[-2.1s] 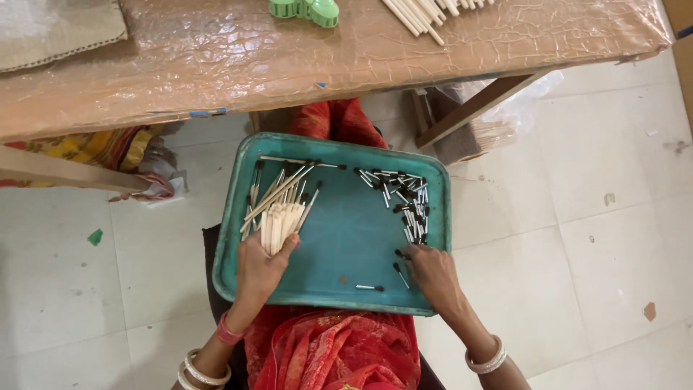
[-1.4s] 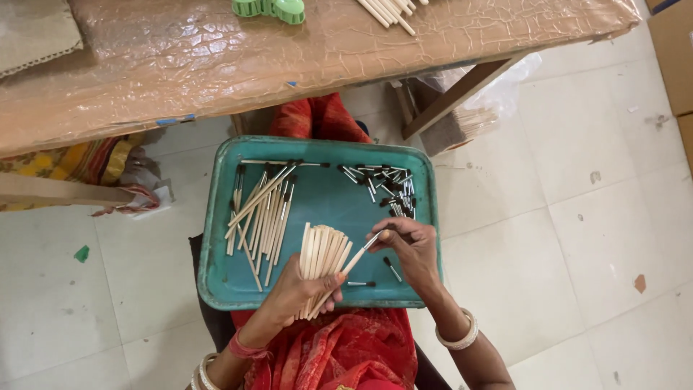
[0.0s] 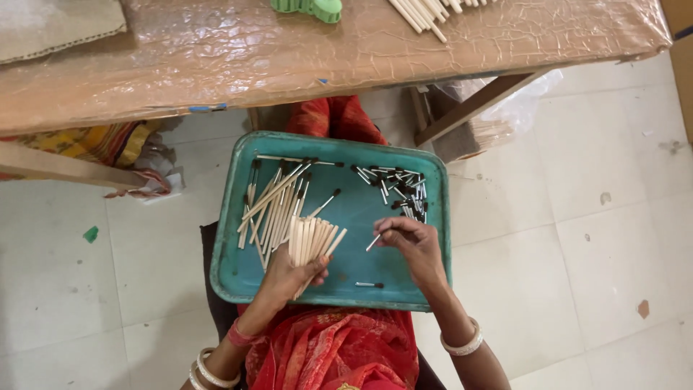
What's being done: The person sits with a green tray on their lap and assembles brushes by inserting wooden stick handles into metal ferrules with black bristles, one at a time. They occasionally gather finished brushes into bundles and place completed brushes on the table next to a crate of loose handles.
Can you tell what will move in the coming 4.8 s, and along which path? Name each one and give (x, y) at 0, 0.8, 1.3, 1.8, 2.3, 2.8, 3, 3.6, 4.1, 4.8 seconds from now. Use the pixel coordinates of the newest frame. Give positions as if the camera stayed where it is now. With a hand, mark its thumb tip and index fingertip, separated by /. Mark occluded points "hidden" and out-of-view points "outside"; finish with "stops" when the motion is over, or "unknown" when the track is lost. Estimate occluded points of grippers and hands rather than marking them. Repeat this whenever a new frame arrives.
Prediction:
bundle of wooden handles: (310, 247) (322, 254) (284, 235) (312, 259) (322, 263) (316, 257) (282, 221) (294, 232) (323, 250) (314, 259)
black bristle head with ferrule: (376, 239) (371, 238) (320, 209) (320, 209) (320, 209) (320, 209) hidden hidden hidden hidden
black bristle head with ferrule: (369, 285) (369, 285) (368, 282) (387, 240) (380, 238) (361, 238) (316, 208) hidden hidden hidden
black bristle head with ferrule: hidden hidden hidden hidden hidden hidden hidden hidden (397, 258) (380, 236)
wooden stick handle: (329, 251) (345, 260) (293, 236) (293, 236) (293, 236) (293, 236) hidden hidden hidden hidden
wooden stick handle: hidden hidden hidden (332, 268) (349, 271) (339, 254) (295, 231) hidden hidden hidden
left hand: (327, 259)/(327, 255) (342, 269)/(340, 266) (282, 244)/(279, 225) (336, 269)/(331, 264) (342, 276)/(340, 274) (331, 268)/(326, 259) (289, 231)/(282, 225) (314, 237)/(317, 227) (335, 264)/(336, 259) (335, 271)/(336, 275)
right hand: (387, 231)/(381, 227) (377, 234)/(379, 228) (367, 283)/(365, 273) (388, 242)/(384, 237) (384, 236)/(376, 237) (365, 238)/(358, 232) (366, 199)/(364, 183) (391, 244)/(388, 238) (416, 262)/(405, 255) (380, 235)/(380, 230)

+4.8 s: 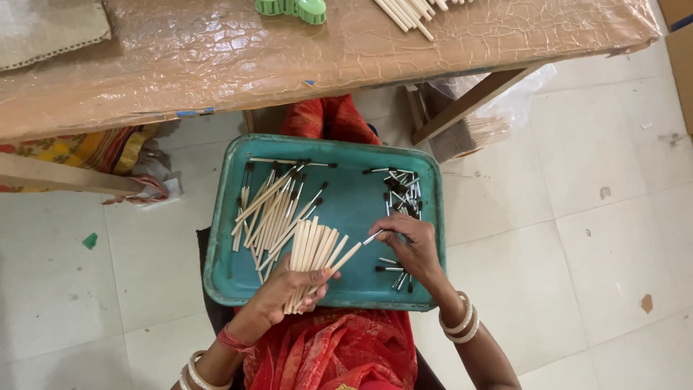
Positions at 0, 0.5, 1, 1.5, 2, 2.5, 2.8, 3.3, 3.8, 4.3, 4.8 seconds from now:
bundle of wooden handles: (310, 260) (323, 265) (282, 243) (313, 265) (319, 260) (263, 232) (308, 253) (325, 263) (324, 263) (334, 263) (299, 254)
black bristle head with ferrule: (375, 235) (359, 241) (315, 207) (315, 207) (315, 207) hidden hidden hidden hidden hidden hidden
black bristle head with ferrule: (389, 261) (390, 260) (392, 260) (381, 244) (371, 253) (309, 199) hidden hidden hidden hidden hidden
black bristle head with ferrule: (388, 269) (388, 269) (388, 269) (388, 269) (388, 269) (387, 260) (388, 249) (372, 237) (372, 241) (363, 244) (338, 204)
wooden stick handle: (338, 264) (333, 260) (299, 227) hidden hidden hidden hidden hidden hidden hidden hidden
wooden stick handle: hidden hidden hidden (341, 275) (343, 275) (293, 232) hidden hidden hidden hidden hidden
wooden stick handle: hidden hidden hidden hidden hidden hidden hidden (342, 272) (344, 273) (338, 260) (293, 210)
left hand: (330, 272)/(332, 275) (318, 273)/(324, 258) (297, 251)/(293, 238) (336, 278)/(335, 280) (340, 280)/(336, 284) (287, 237)/(288, 225) (325, 262)/(330, 253) (346, 278)/(346, 280) (344, 279)/(344, 277) (325, 274)/(336, 256) (314, 262)/(320, 253)
right hand: (375, 234)/(375, 229) (366, 237)/(363, 231) (392, 263)/(396, 257) (389, 238)/(382, 235) (374, 251)/(371, 244) (397, 265)/(393, 258) (387, 258)/(384, 246) (382, 229)/(377, 224) (382, 234)/(377, 229) (371, 240)/(368, 236) (413, 273)/(401, 266)

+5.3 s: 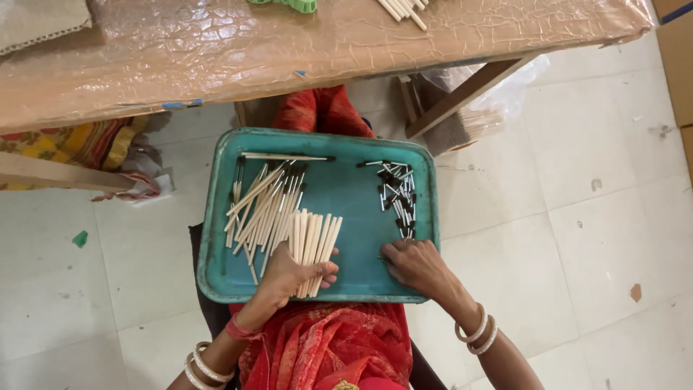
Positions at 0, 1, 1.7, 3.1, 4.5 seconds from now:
bundle of wooden handles: (312, 249) (310, 249) (324, 257) (298, 246) (295, 248)
black bristle head with ferrule: (388, 258) (383, 235) (351, 231) hidden hidden
black bristle head with ferrule: hidden hidden hidden (392, 239) (354, 216)
wooden stick handle: hidden (337, 263) (325, 247) hidden hidden
left hand: (331, 263)/(330, 252) (330, 261)/(330, 260) (308, 269)/(315, 250) (321, 250)/(325, 258) (313, 252)/(322, 262)
right hand: (391, 264)/(390, 256) (389, 229)/(386, 225) (359, 221)/(360, 218) (392, 241)/(389, 230) (360, 210)/(354, 209)

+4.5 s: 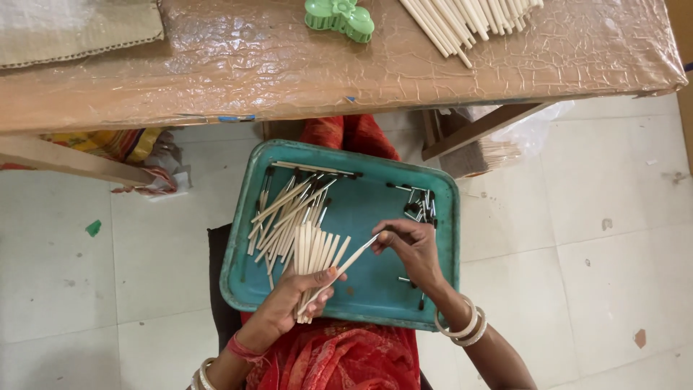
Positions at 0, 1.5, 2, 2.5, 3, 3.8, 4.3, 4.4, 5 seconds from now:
bundle of wooden handles: (314, 263) (319, 271) (325, 272) (323, 277) (345, 315) (309, 266) (327, 284) (327, 284) (321, 258)
black bristle head with ferrule: hidden (381, 252) (382, 259) (384, 272) (380, 275) (347, 248) stops
black bristle head with ferrule: hidden (404, 286) (404, 286) (404, 286) (400, 283) (395, 279) (392, 275) (392, 275) (346, 226)
wooden stick handle: hidden (356, 283) (357, 284) (357, 296) (360, 292) (311, 265) stops
wooden stick handle: hidden hidden hidden hidden hidden (344, 278) (366, 301) (366, 301) (330, 245)
left hand: (333, 269)/(338, 280) (343, 279)/(343, 279) (346, 283)/(348, 292) (344, 292)/(346, 301) (341, 313)/(344, 287) (332, 275)/(336, 283) (351, 293)/(349, 305) (350, 293)/(349, 307) (308, 273)/(311, 251)
right hand: (382, 232)/(376, 230) (387, 249)/(385, 243) (382, 259)/(385, 252) (384, 270)/(386, 262) (377, 272)/(380, 269) (399, 285)/(400, 277) (397, 271)/(395, 264) (395, 272)/(394, 265) (388, 226)/(385, 214)

